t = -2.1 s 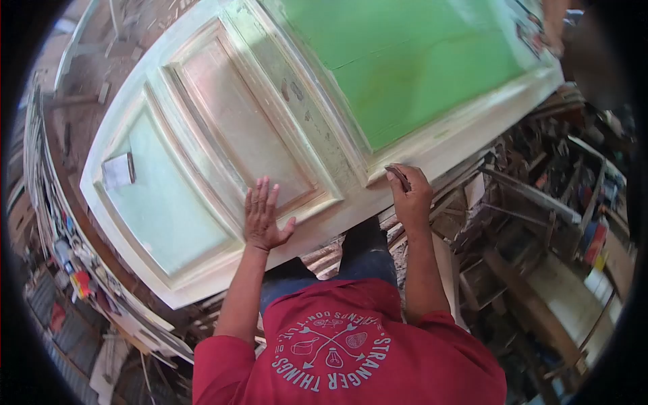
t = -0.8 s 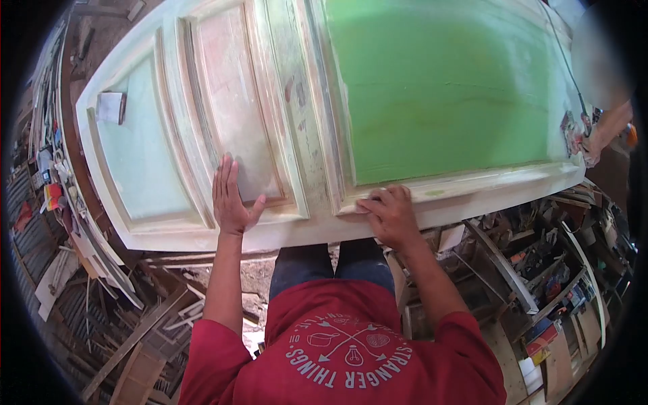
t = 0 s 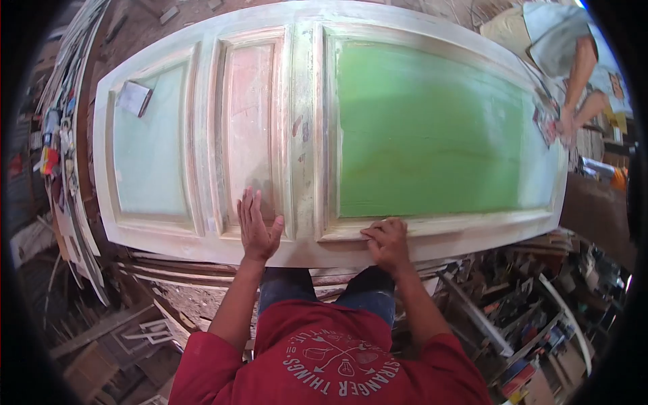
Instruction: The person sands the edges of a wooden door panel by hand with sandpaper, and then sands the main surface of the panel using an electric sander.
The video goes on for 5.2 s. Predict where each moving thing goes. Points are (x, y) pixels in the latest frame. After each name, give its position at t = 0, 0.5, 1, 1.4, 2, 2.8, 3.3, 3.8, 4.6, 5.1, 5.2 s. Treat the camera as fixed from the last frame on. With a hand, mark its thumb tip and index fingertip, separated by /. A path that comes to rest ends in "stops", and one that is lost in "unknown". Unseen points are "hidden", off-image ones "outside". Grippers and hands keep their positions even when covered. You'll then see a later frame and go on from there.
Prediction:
folded reddish-brown sandpaper: (368, 234) (359, 232) (341, 234) (341, 234) (358, 228) (358, 234) (343, 228) (351, 229) (336, 230) (350, 230) (356, 229)
left hand: (280, 215)/(256, 189) (284, 214)/(256, 202) (284, 211)/(252, 201) (286, 213)/(253, 204) (301, 222)/(267, 217) (295, 221)/(264, 215) stops
right hand: (368, 239)/(364, 233) (361, 241)/(355, 234) (347, 240)/(341, 235) (346, 240)/(341, 235) (357, 229)/(353, 221) (356, 239)/(352, 232) (356, 242)/(341, 236) (362, 241)/(349, 236) (348, 240)/(337, 235) (355, 238)/(347, 233) (360, 239)/(353, 234)

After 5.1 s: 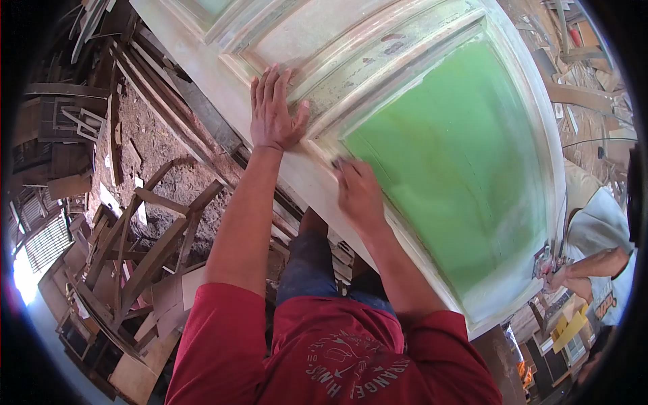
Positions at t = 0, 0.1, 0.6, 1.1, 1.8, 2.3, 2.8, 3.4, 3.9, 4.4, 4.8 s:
folded reddish-brown sandpaper: (341, 162) (347, 167) (325, 147) (346, 164) (328, 146) (348, 169) (381, 204) (403, 233) (384, 208) (378, 205) (378, 203)
right hand: (337, 174)/(336, 162) (340, 180)/(339, 168) (325, 161)/(322, 149) (344, 181)/(341, 168) (328, 163)/(324, 148) (350, 187)/(345, 172) (377, 222)/(374, 205) (397, 245)/(398, 233) (380, 224)/(380, 212) (381, 216)/(381, 209) (377, 216)/(377, 208)

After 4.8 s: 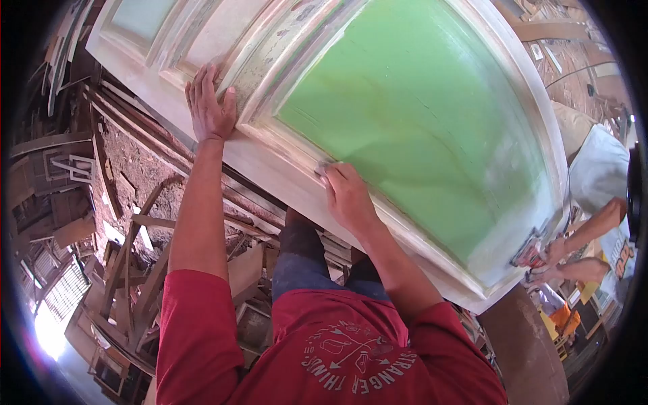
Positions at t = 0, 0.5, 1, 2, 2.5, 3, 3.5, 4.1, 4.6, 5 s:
folded reddish-brown sandpaper: (325, 169) (346, 181) (358, 193) (321, 166) (338, 178) (358, 192) (358, 193) (311, 158) (315, 159) (318, 164)
right hand: (328, 183)/(326, 175) (348, 201)/(342, 189) (354, 200)/(351, 192) (328, 192)/(320, 175) (343, 206)/(334, 185) (358, 215)/(352, 199) (352, 198)/(358, 197) (308, 172)/(304, 160) (310, 175)/(310, 167) (317, 177)/(316, 168)

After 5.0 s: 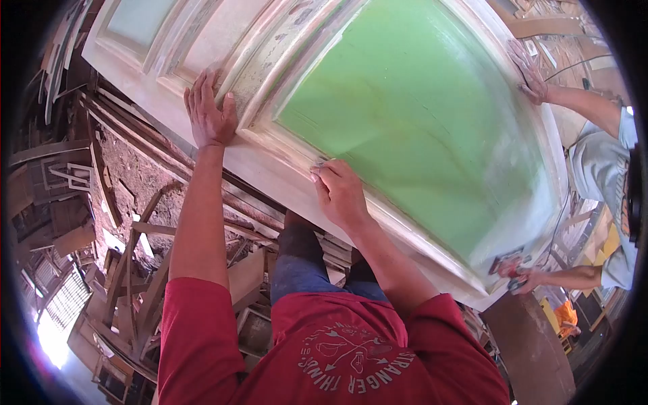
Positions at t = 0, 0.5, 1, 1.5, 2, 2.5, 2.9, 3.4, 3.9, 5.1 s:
folded reddish-brown sandpaper: (319, 167) (327, 167) (349, 183) (366, 196) (377, 202) (379, 204) (387, 211) (408, 225) (420, 235) (410, 225)
right hand: (319, 180)/(317, 172) (323, 186)/(322, 176) (346, 200)/(343, 189) (360, 211)/(356, 198) (366, 215)/(364, 204) (374, 220)/(371, 208) (383, 227)/(381, 214) (403, 241)/(401, 229) (410, 251)/(411, 238) (398, 241)/(400, 230)

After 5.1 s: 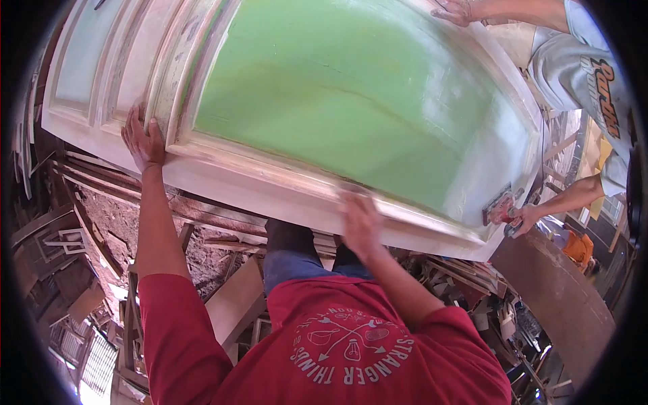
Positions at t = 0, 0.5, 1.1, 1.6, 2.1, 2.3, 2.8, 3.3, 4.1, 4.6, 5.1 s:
folded reddish-brown sandpaper: (352, 188) (361, 190) (290, 165) (266, 158) (252, 155) (251, 133) (310, 177) (309, 169) (283, 173) (317, 195) (291, 182)
left hand: (152, 119)/(136, 105) (152, 119)/(136, 105) (153, 119)/(138, 104) (153, 118)/(138, 103) (154, 119)/(137, 105) (154, 119)/(137, 106) (152, 126)/(134, 113) (153, 122)/(134, 109) (148, 134)/(129, 121) (146, 142)/(125, 130) (145, 137)/(128, 125)
right hand: (345, 208)/(343, 196) (354, 212)/(352, 204) (287, 188)/(281, 176) (264, 180)/(257, 168) (253, 174)/(248, 164) (254, 139)/(254, 131) (306, 176)/(307, 169) (304, 169)/(306, 163) (283, 177)/(284, 168) (310, 194)/(313, 185) (289, 184)/(292, 176)

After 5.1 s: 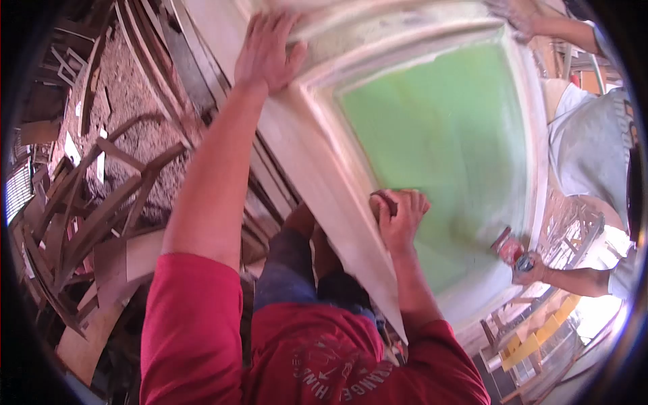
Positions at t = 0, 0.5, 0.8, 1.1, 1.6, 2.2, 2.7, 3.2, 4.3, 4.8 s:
folded reddish-brown sandpaper: (384, 201) (386, 185) (383, 174) (387, 178) (393, 187) (397, 171) stops
red corded electric sander: (511, 250) (511, 250) (511, 250) (511, 250) (511, 250) (511, 250) (511, 250) (511, 250) (477, 298) (473, 309)
left hand: (299, 41)/(296, 13) (306, 31)/(302, 4) (309, 32)/(308, 5) (308, 32)/(310, 5) (307, 31)/(307, 6) (302, 35)/(302, 6) (376, 83)/(378, 44) (491, 281)/(513, 261) (467, 304)/(486, 293) (471, 325)/(481, 311)
right hand: (379, 200)/(389, 197) (379, 182)/(391, 178) (378, 176)/(388, 171) (381, 179)/(392, 174) (386, 183)/(395, 181) (450, 230)/(460, 224) (498, 279)/(508, 277) (490, 307)/(497, 305) (484, 314)/(493, 304) (482, 315)/(486, 310)

